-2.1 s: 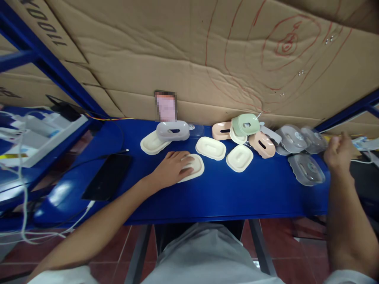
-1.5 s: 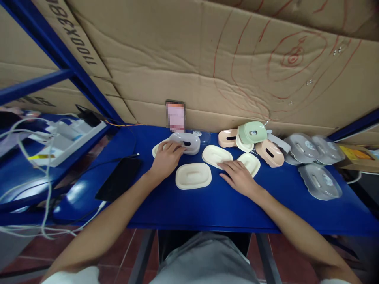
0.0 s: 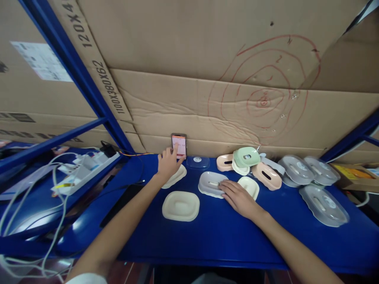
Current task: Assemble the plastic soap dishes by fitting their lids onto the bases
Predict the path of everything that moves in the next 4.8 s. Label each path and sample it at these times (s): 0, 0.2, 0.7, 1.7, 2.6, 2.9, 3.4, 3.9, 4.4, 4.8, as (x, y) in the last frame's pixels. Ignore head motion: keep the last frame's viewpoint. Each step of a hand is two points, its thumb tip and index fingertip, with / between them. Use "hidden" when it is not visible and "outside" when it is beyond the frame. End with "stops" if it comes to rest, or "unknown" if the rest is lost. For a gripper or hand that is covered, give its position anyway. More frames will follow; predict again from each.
cream soap dish base: (181, 206) (181, 206) (179, 202) (175, 195) stops
gray slotted soap tray: (213, 185) (213, 184) (211, 186) (212, 189) (215, 190) (214, 189) (216, 190) (219, 192) (323, 162) (300, 160)
clear plastic lid: (198, 163) (198, 163) (198, 163) (198, 163) (215, 188) (214, 187) (216, 188) (219, 189) (322, 159) (299, 158)
left hand: (184, 156)/(177, 144) (184, 156)/(177, 145) (191, 223)/(198, 196) (206, 183)/(208, 179) (214, 200)/(219, 183) (211, 203)/(216, 184) (214, 204)/(216, 184) (214, 207)/(215, 178) (214, 204)/(222, 191) (213, 205)/(221, 196)
right hand: (223, 196)/(216, 188) (223, 196)/(216, 188) (219, 200)/(215, 190) (217, 203)/(213, 195) (223, 203)/(218, 182) (222, 201)/(216, 182) (222, 201)/(215, 183) (225, 206)/(220, 184) (311, 166)/(339, 159) (293, 165)/(315, 154)

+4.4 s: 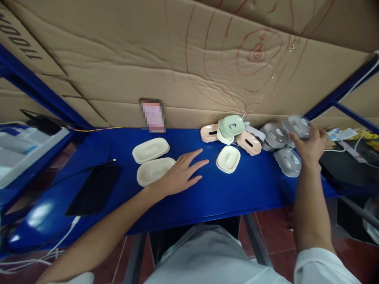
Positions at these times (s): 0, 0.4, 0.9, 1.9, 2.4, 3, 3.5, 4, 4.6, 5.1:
cream soap dish base: (156, 171) (156, 171) (156, 171) (177, 153) (169, 152) stops
cream soap dish base: (228, 159) (228, 159) (228, 159) (212, 160) (204, 166) (203, 166) (194, 173) (197, 178) hidden hidden
cream soap dish base: (225, 137) (225, 137) (225, 137) (225, 137) (214, 136) (212, 152) stops
gray slotted soap tray: (298, 128) (280, 127) stops
clear plastic lid: (298, 125) (280, 125) stops
green slotted soap tray: (232, 126) (232, 126) (232, 126) (232, 126) (230, 129) (228, 132) (201, 156) (196, 168) (202, 171) (198, 170)
left hand: (200, 174)/(208, 161) (199, 175)/(207, 166) (199, 176)/(205, 170) (182, 161)/(184, 151) (200, 178)/(195, 172) (197, 176)/(194, 174) (185, 182)/(185, 172) (189, 181)/(188, 174) (196, 185)/(194, 177) (195, 185)/(190, 178)
right hand: (286, 132)/(309, 124) (272, 132)/(293, 121) (268, 131)/(297, 119) (218, 156)/(212, 152) (221, 149)/(218, 146) (225, 143)/(227, 132) (213, 171)/(210, 167) (204, 183)/(198, 175) (224, 146)/(226, 136) (203, 185)/(194, 174)

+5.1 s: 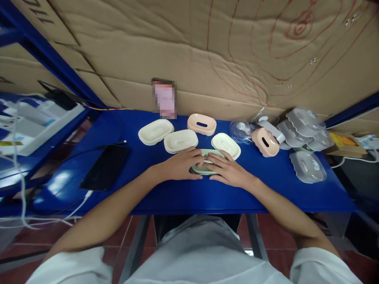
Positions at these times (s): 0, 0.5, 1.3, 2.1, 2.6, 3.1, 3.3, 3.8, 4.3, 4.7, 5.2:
cream soap dish base: (226, 146) (226, 146) (226, 146) (226, 146) (226, 146) (226, 146) (226, 146) (217, 151) (220, 158) hidden hidden
green slotted soap tray: (207, 162) (206, 159) (206, 157) (222, 154) (350, 133) (333, 130) stops
peach slotted soap tray: (202, 124) (202, 124) (202, 124) (202, 124) (202, 124) (202, 124) (202, 124) (201, 124) (213, 146) (212, 149) (212, 150)
clear plastic lid: (241, 130) (241, 129) (206, 154) (223, 151) (352, 129) (334, 127) stops
left hand: (202, 177)/(197, 169) (201, 170)/(195, 167) (200, 168)/(204, 145) (203, 168)/(209, 140) (202, 162)/(210, 149) (192, 145)/(193, 139) (192, 150)/(192, 147) (190, 136)/(198, 129) (207, 154)/(212, 152) (204, 157)/(207, 157) (205, 159)/(207, 158)
right hand: (210, 178)/(202, 166) (237, 136)/(244, 127) (215, 169)/(212, 148) (229, 170)/(229, 147) (342, 125)/(361, 130) (336, 129)/(366, 125) (318, 145)/(319, 132) (222, 161)/(217, 152) (218, 165)/(217, 149) (220, 164)/(212, 157) (264, 136)/(275, 126)

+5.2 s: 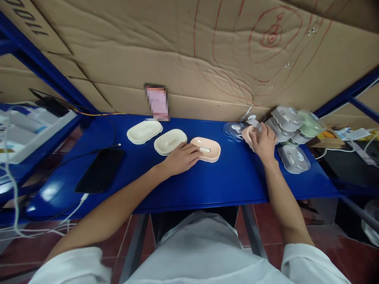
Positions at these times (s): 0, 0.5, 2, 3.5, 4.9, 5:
cream soap dish base: (170, 142) (170, 142) (170, 142) (198, 154) hidden hidden
peach slotted soap tray: (205, 149) (200, 149) (200, 148) (193, 127) stops
peach slotted soap tray: (252, 137) (248, 138) (237, 149) (220, 139) (200, 149) (201, 149)
clear plastic lid: (234, 130) (234, 130) (201, 146) (193, 124) stops
left hand: (198, 157)/(201, 157) (198, 157)/(200, 156) (197, 156)/(201, 144) (196, 166)/(201, 159) (198, 159)/(203, 149) (198, 160)/(203, 149)
right hand: (253, 133)/(262, 124) (238, 140)/(234, 131) (209, 158)/(203, 143) (224, 147)/(219, 143) (219, 149)/(214, 136) (211, 160)/(203, 146)

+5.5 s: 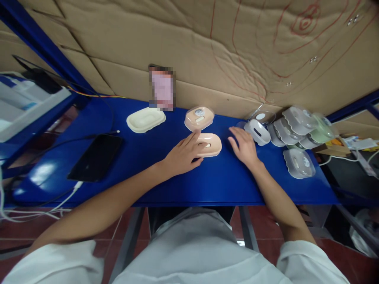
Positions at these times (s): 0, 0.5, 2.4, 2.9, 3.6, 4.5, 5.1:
peach slotted soap tray: (206, 145) (204, 145) (199, 112) stops
gray slotted soap tray: (258, 133) (258, 133) (239, 132) (238, 131) (217, 142) (211, 146) (208, 144)
clear plastic lid: (243, 129) (227, 134) (199, 109) stops
clear plastic lid: (259, 115) (259, 115) (259, 115) (259, 115) (259, 115) (215, 136) (209, 142)
left hand: (200, 157)/(207, 145) (198, 158)/(201, 131) (200, 128)/(183, 98) (166, 141)/(159, 125) (203, 152)/(210, 144) (205, 155)/(208, 134) (205, 155)/(204, 136)
right hand: (228, 140)/(227, 131) (228, 144)/(230, 130) (236, 140)/(230, 131) (234, 141)/(230, 133) (217, 154)/(207, 147) (234, 136)/(232, 128) (217, 154)/(213, 138)

